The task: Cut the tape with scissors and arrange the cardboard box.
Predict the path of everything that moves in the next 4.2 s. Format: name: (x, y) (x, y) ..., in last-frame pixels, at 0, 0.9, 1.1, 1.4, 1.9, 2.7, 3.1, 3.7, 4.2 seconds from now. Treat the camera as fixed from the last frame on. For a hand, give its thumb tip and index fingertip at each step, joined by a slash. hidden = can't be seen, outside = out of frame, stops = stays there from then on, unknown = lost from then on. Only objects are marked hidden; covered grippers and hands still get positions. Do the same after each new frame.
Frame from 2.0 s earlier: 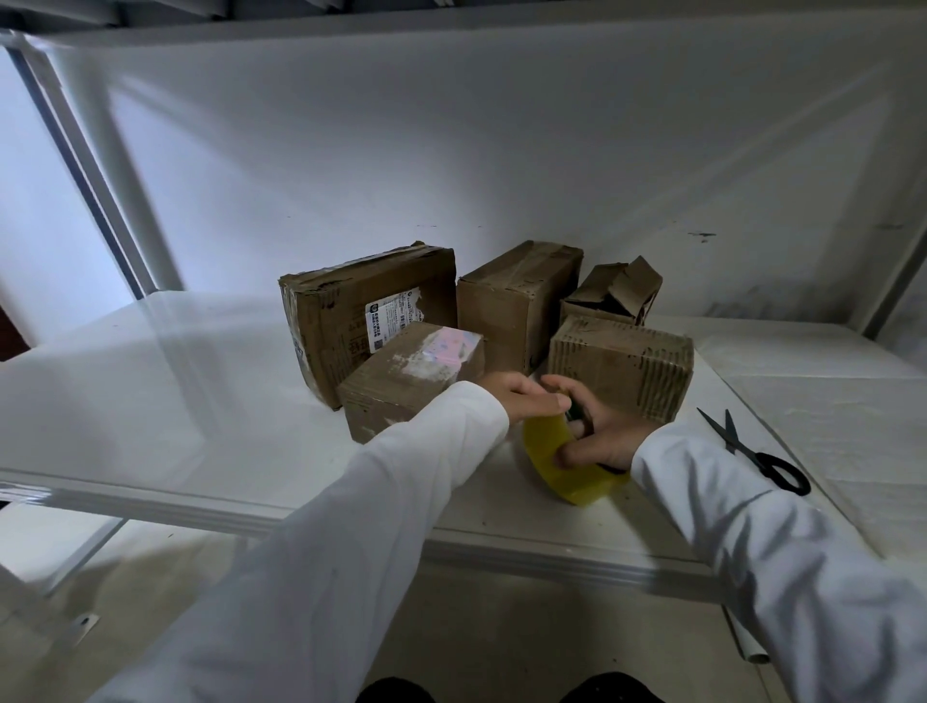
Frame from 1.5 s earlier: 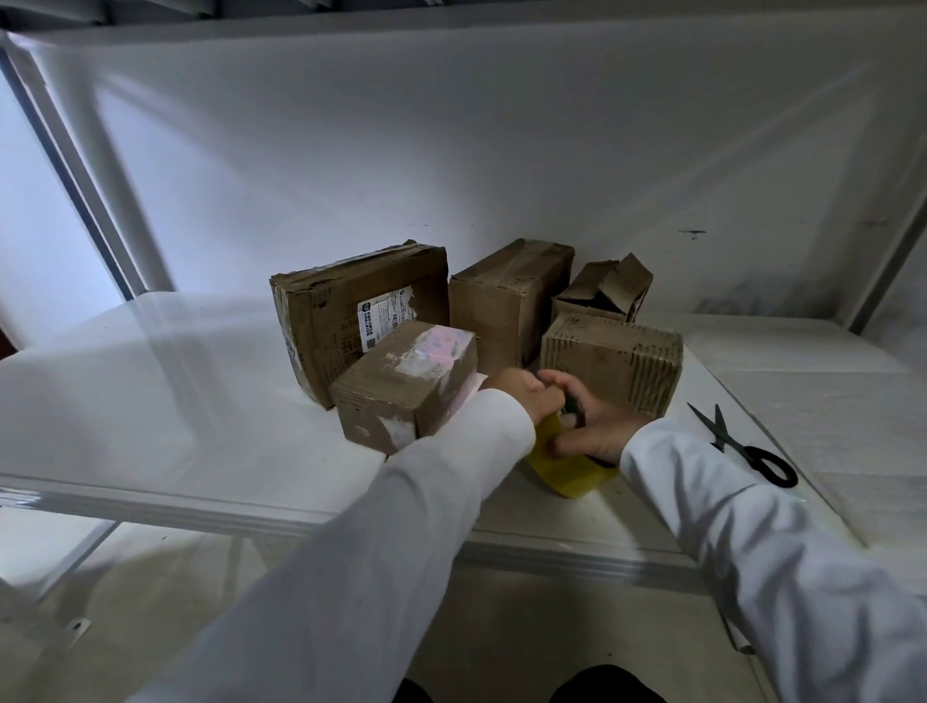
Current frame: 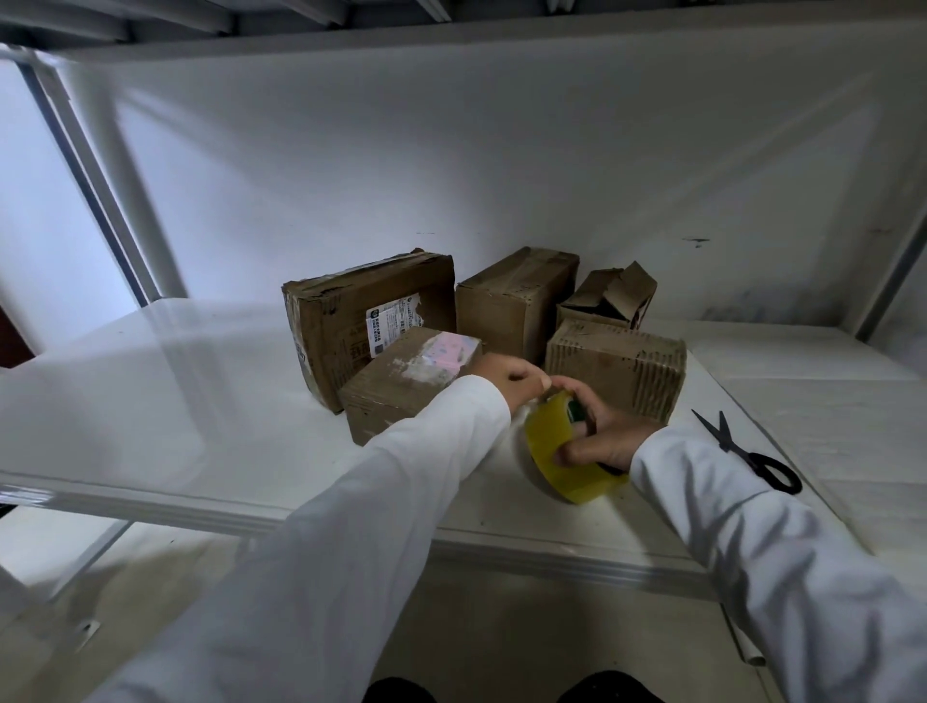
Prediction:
yellow packing tape roll: (571, 448) (571, 448) (572, 445) (574, 444) (578, 439) (602, 446) (596, 449) (561, 424) (608, 435)
left hand: (548, 380)/(551, 381) (529, 399)/(536, 403) (549, 404)/(541, 405) (539, 402)/(540, 399) (556, 385)/(565, 387) (551, 351)/(539, 345) (586, 378)/(590, 389) (487, 313)/(501, 323) (485, 331)/(497, 339)
right hand: (555, 456)/(539, 379) (556, 454)/(543, 389) (550, 453)/(540, 384) (559, 446)/(542, 380) (561, 427)/(562, 369) (590, 434)/(582, 369) (577, 437)/(574, 361) (550, 399)/(552, 377) (575, 367)/(578, 379)

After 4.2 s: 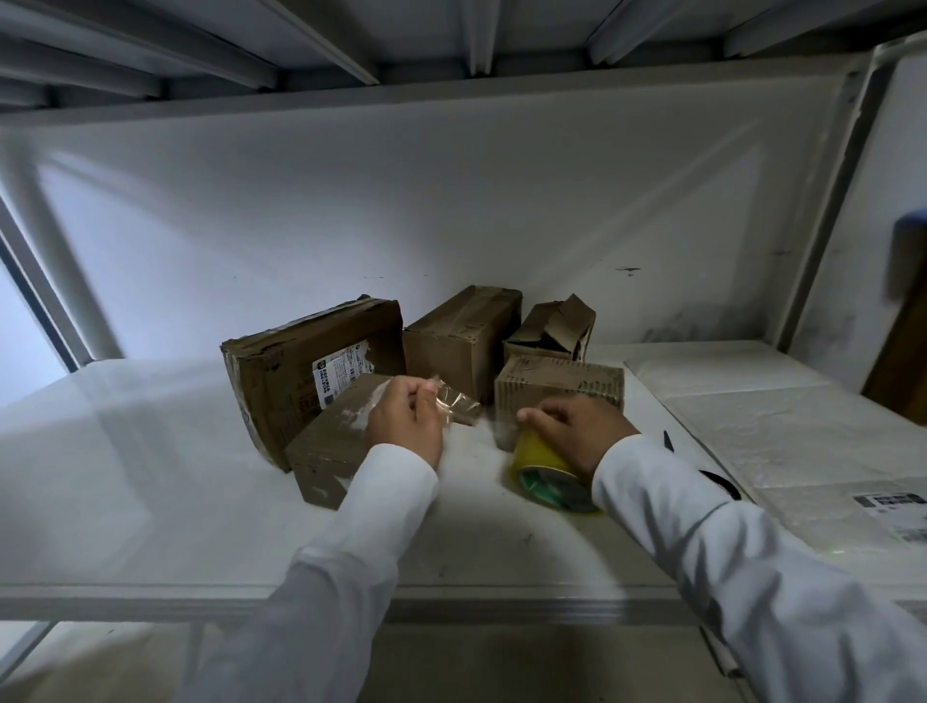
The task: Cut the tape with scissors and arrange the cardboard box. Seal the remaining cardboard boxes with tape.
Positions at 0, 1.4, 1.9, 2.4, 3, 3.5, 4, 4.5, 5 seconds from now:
yellow packing tape roll: (556, 470) (610, 490) (540, 476) (531, 486) (525, 471) (518, 474) (520, 488) (520, 488) (509, 484)
black-handled scissors: (701, 473) hidden (689, 487) (685, 510) (613, 432) (588, 392) (683, 451) (684, 499) (684, 499)
small piece of clear tape: hidden hidden hidden hidden hidden (488, 320) (400, 298) (569, 364) (622, 403)
left hand: (429, 377)/(441, 385) (562, 334)/(581, 346) (551, 320)/(561, 338) (526, 317)/(535, 331) (528, 323)/(534, 334) (449, 303)/(471, 304) (397, 300)/(404, 292) (599, 382)/(552, 285) (533, 460)/(516, 394)

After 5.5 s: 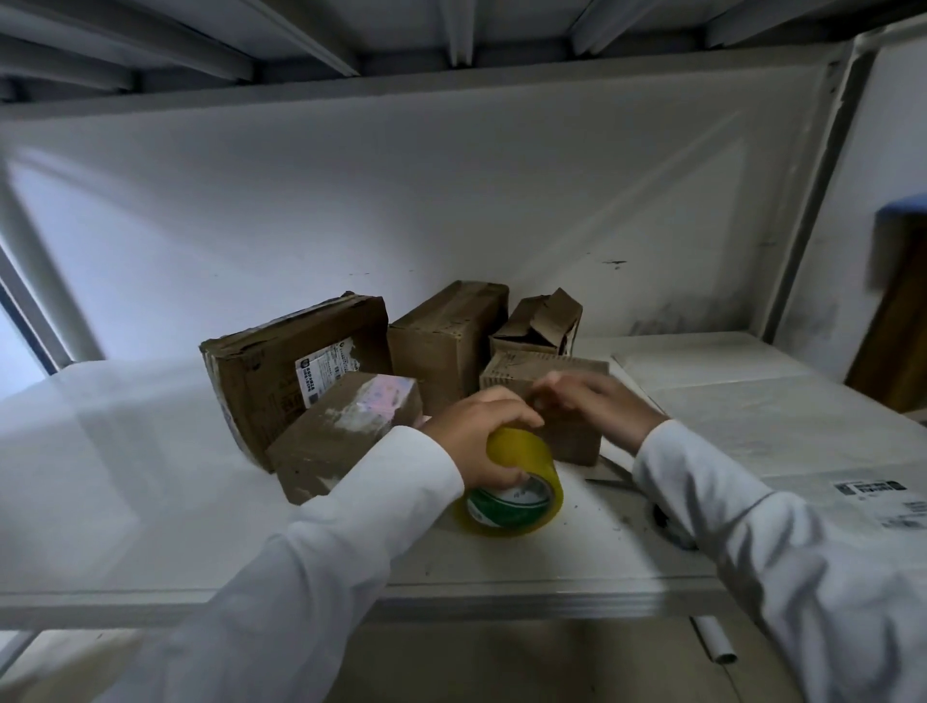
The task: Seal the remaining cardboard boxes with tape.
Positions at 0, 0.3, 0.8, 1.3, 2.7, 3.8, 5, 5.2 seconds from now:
yellow packing tape roll: (510, 483) (533, 461) (516, 459) (518, 466) (521, 466) (524, 469) (513, 467) (512, 469)
small piece of clear tape: (653, 429) (679, 446) stops
left hand: (528, 475)/(543, 418) (506, 444)/(496, 387) (502, 441)/(488, 424) (504, 455)/(493, 441) (495, 450)/(490, 444) (498, 441)/(494, 437) (485, 433)/(489, 437) (480, 428)/(473, 438)
right hand: (545, 371)/(528, 388) (529, 398)/(522, 407) (522, 411)/(514, 440) (527, 416)/(543, 445) (524, 416)/(548, 445) (531, 416)/(554, 446) (523, 413)/(545, 447) (523, 414)/(544, 446)

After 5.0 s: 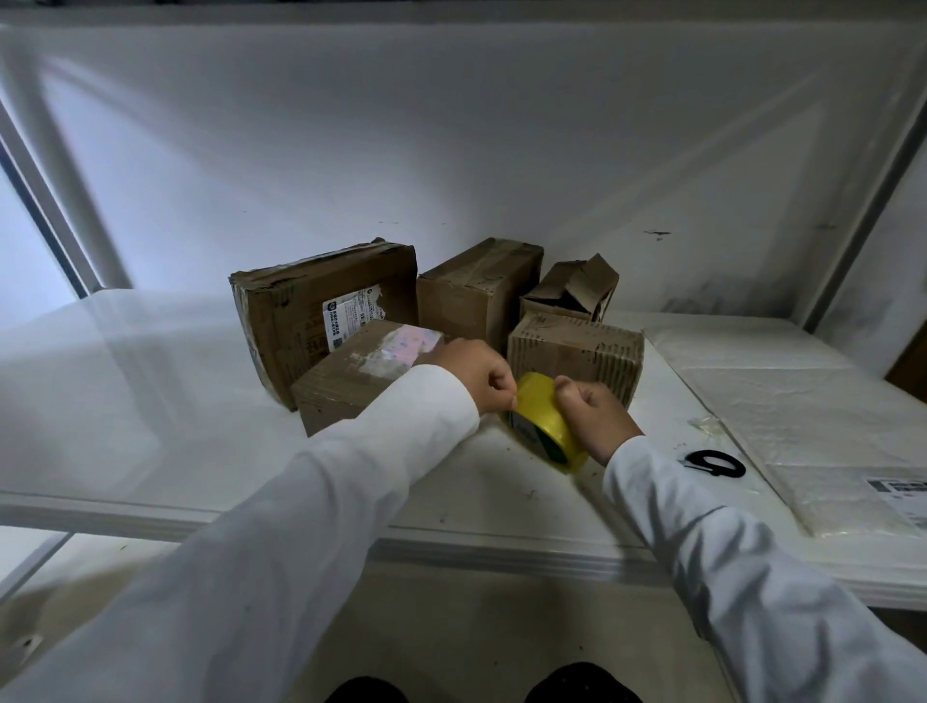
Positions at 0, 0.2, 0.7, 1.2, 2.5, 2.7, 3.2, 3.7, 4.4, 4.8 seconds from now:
yellow packing tape roll: (547, 422) (547, 422) (548, 422) (550, 424) (519, 411) (510, 442) (515, 435) (533, 443) stops
small cardboard box with pink labels: (364, 374) (364, 374) (364, 374) (364, 374) (364, 374) (364, 374) (364, 374) (383, 360) (390, 378) (398, 376)
left hand: (512, 391)/(515, 395) (507, 385)/(500, 394) (516, 397)/(521, 400) (522, 383)/(516, 387) (474, 334)/(491, 341) (511, 351)/(525, 360) (475, 327)/(473, 328) (380, 333)/(377, 361) (394, 366)/(371, 371) (374, 380)/(358, 392)
right hand: (552, 375)/(573, 410) (552, 376)/(572, 409) (557, 376)/(576, 409) (557, 377)/(574, 410) (482, 453)/(496, 454) (583, 319)/(557, 336) (499, 365)/(473, 360) (518, 376)/(502, 377) stops

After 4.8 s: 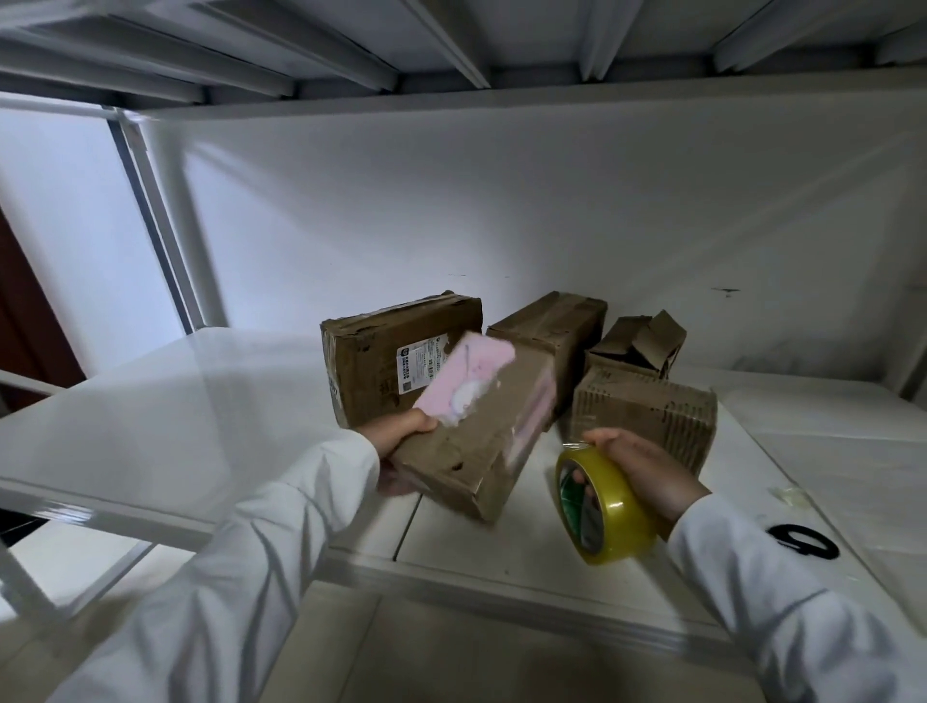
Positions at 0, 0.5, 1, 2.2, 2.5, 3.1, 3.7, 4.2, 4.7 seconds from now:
yellow packing tape roll: (603, 504) (602, 498) (606, 458) (558, 440) (554, 396) (546, 424) (524, 453) stops
small cardboard box with pink labels: (475, 425) (521, 423) (505, 425) (450, 402) (450, 402) (450, 402) (453, 402) (464, 406) (463, 421)
left hand: (449, 426)/(431, 436) (518, 457)/(453, 351) (511, 358)/(485, 353) (513, 335)/(509, 358) (444, 288)/(452, 316) (409, 323)/(407, 341) (503, 354)/(460, 328) (446, 316)/(410, 302) (522, 342)/(478, 310)
right hand: (595, 434)/(577, 436) (592, 418)/(572, 421) (596, 391)/(590, 391) (537, 372)/(513, 363) (516, 320)/(529, 373) (495, 348)/(513, 370) (486, 402)/(495, 386) (487, 401)/(500, 385) (475, 395)/(488, 373)

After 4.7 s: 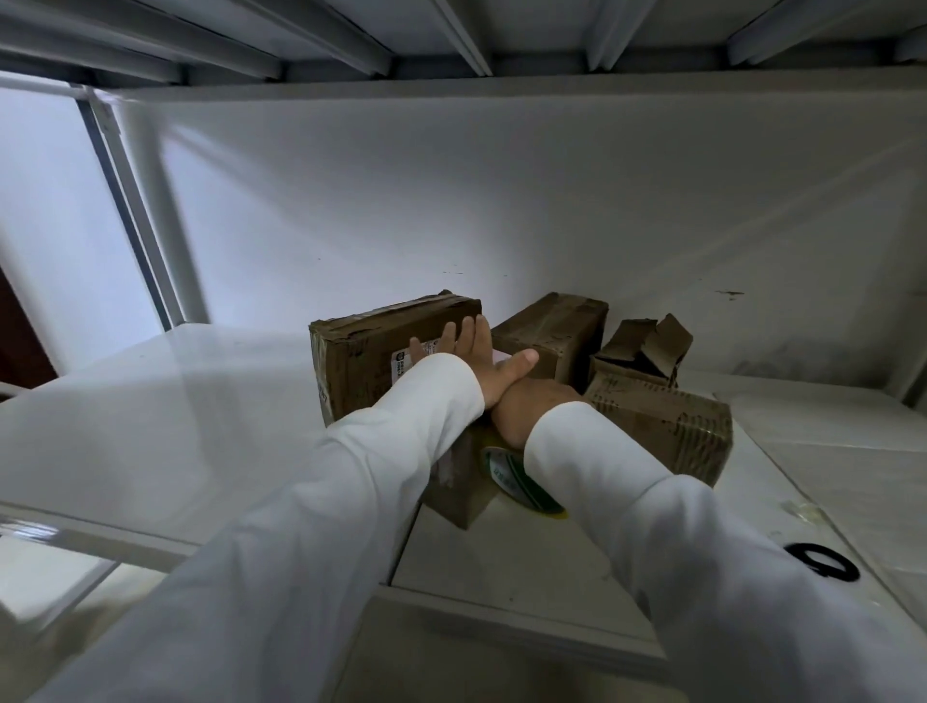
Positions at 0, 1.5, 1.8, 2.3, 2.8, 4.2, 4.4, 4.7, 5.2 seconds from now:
yellow packing tape roll: (524, 475) (522, 485) (519, 485) (524, 491) (536, 491) (479, 439) (513, 466) (564, 508) (651, 578)
small cardboard box with pink labels: (471, 449) (466, 446) (461, 438) (459, 443) (471, 444) hidden hidden hidden (502, 511)
left hand: (526, 350)/(477, 314) (487, 336)/(464, 320) (432, 340)/(423, 304) (457, 348)/(449, 325) (534, 399)/(460, 325) unknown
right hand: (475, 406)/(488, 381) (491, 409)/(510, 400) (495, 426)/(503, 405) (503, 435)/(513, 414) (511, 416)/(521, 424) (445, 361)/(463, 401) unknown

